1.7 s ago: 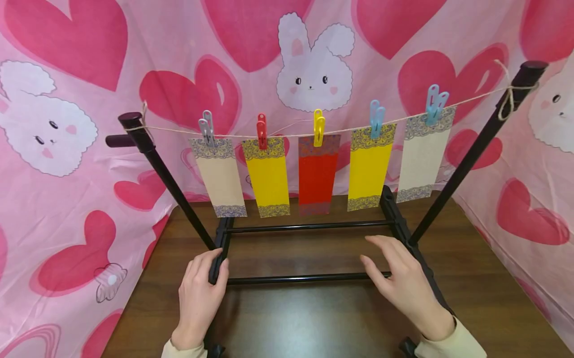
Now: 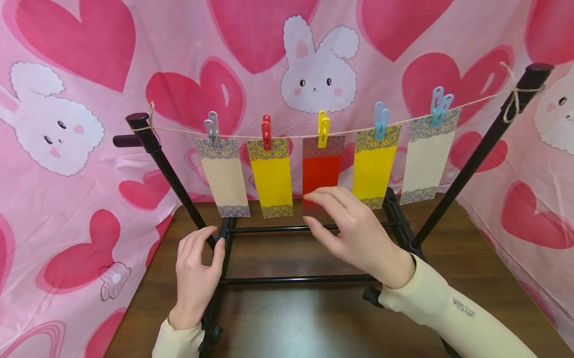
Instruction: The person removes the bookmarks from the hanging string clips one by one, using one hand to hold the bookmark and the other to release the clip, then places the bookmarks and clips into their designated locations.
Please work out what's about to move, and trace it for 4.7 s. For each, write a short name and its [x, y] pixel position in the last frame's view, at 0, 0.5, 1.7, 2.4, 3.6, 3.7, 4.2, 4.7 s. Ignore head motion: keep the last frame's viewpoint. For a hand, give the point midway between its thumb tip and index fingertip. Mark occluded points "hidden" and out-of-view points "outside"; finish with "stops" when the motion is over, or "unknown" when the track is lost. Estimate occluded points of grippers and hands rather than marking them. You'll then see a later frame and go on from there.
left hand: [216, 237] [214, 228] [208, 206] [207, 195] [212, 184] [211, 184] [211, 181] [216, 185]
right hand: [305, 214] [289, 202] [238, 161] [218, 130] [206, 117] stops

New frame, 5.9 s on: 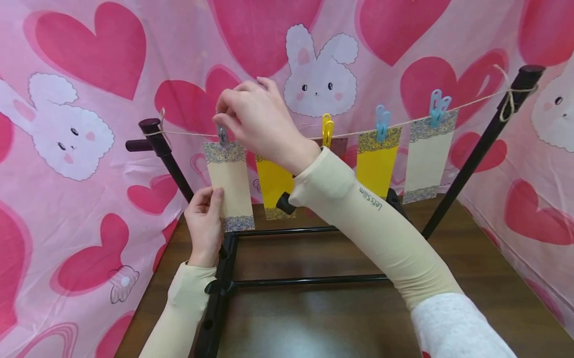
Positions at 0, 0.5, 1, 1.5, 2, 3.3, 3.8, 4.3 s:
cream bookmark with patterned ends: [230, 188] [228, 188] [227, 190] [225, 194] [223, 197] [220, 206] [218, 206] [215, 209]
gray clothespin: [222, 131] [217, 125] [216, 120] [220, 121] [223, 122] [244, 148] [254, 157] [270, 165]
left hand: [219, 188] [216, 188] [215, 191] [212, 195] [210, 198] [207, 207] [206, 209] [204, 212]
right hand: [214, 118] [210, 113] [209, 110] [212, 116] [214, 123] [241, 150] [258, 158] [274, 167]

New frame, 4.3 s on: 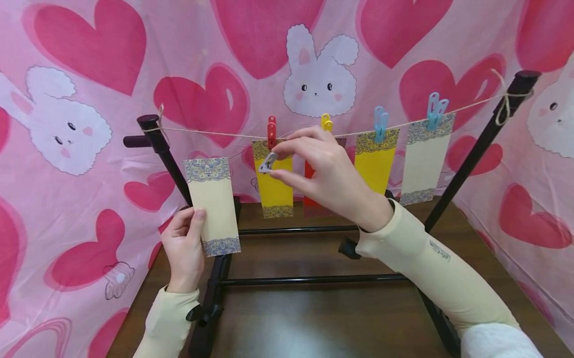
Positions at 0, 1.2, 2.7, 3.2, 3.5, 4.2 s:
cream bookmark with patterned ends: [213, 207] [209, 217] [205, 228] [204, 231] [204, 233] [202, 240]
gray clothespin: [268, 164] [299, 175] [339, 188] [351, 192] [357, 193] [374, 201]
left hand: [201, 209] [195, 218] [190, 229] [190, 233] [191, 235] [188, 241]
right hand: [273, 166] [307, 179] [353, 192] [365, 196] [373, 198] [390, 205]

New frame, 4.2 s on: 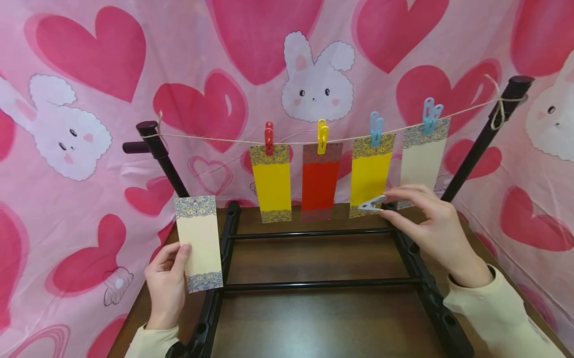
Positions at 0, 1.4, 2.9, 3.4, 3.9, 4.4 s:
cream bookmark with patterned ends: [200, 245] [193, 260] [188, 272] [185, 274] [180, 278] [175, 281]
gray clothespin: [371, 205] [390, 216] [405, 224] [405, 227] [408, 230] [411, 231]
left hand: [186, 246] [179, 260] [174, 271] [171, 273] [165, 277] [160, 279]
right hand: [387, 209] [405, 218] [421, 227] [421, 229] [423, 230] [427, 232]

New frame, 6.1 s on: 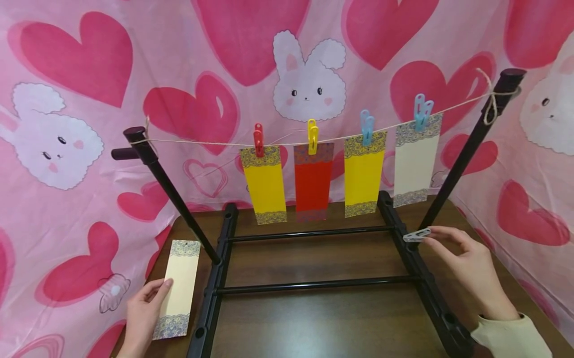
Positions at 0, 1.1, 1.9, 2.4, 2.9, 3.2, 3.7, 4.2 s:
gray clothespin: [417, 236] [439, 244] [444, 247] [445, 248] [448, 252] [450, 253] [454, 257] [459, 260]
left hand: [166, 283] [171, 289] [169, 292] [166, 294] stops
right hand: [432, 236] [457, 246] [462, 248] [464, 249] [466, 253] [467, 256] [470, 258] [476, 263]

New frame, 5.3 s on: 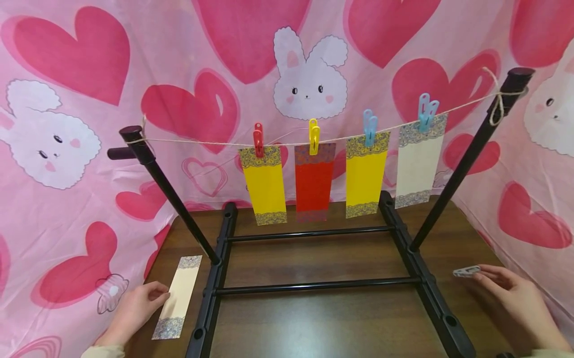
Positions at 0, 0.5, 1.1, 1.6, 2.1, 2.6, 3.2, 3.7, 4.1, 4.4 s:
gray clothespin: [466, 271] [471, 276] [469, 280] [472, 283] stops
left hand: [165, 297] [165, 298] [165, 298] [165, 297] [164, 296] [164, 295] [167, 290] [175, 285] [178, 282] [181, 277]
right hand: [482, 275] [488, 278] [486, 286] [488, 294] [491, 304] [493, 304] [491, 294] [477, 281] [465, 278] [456, 274]

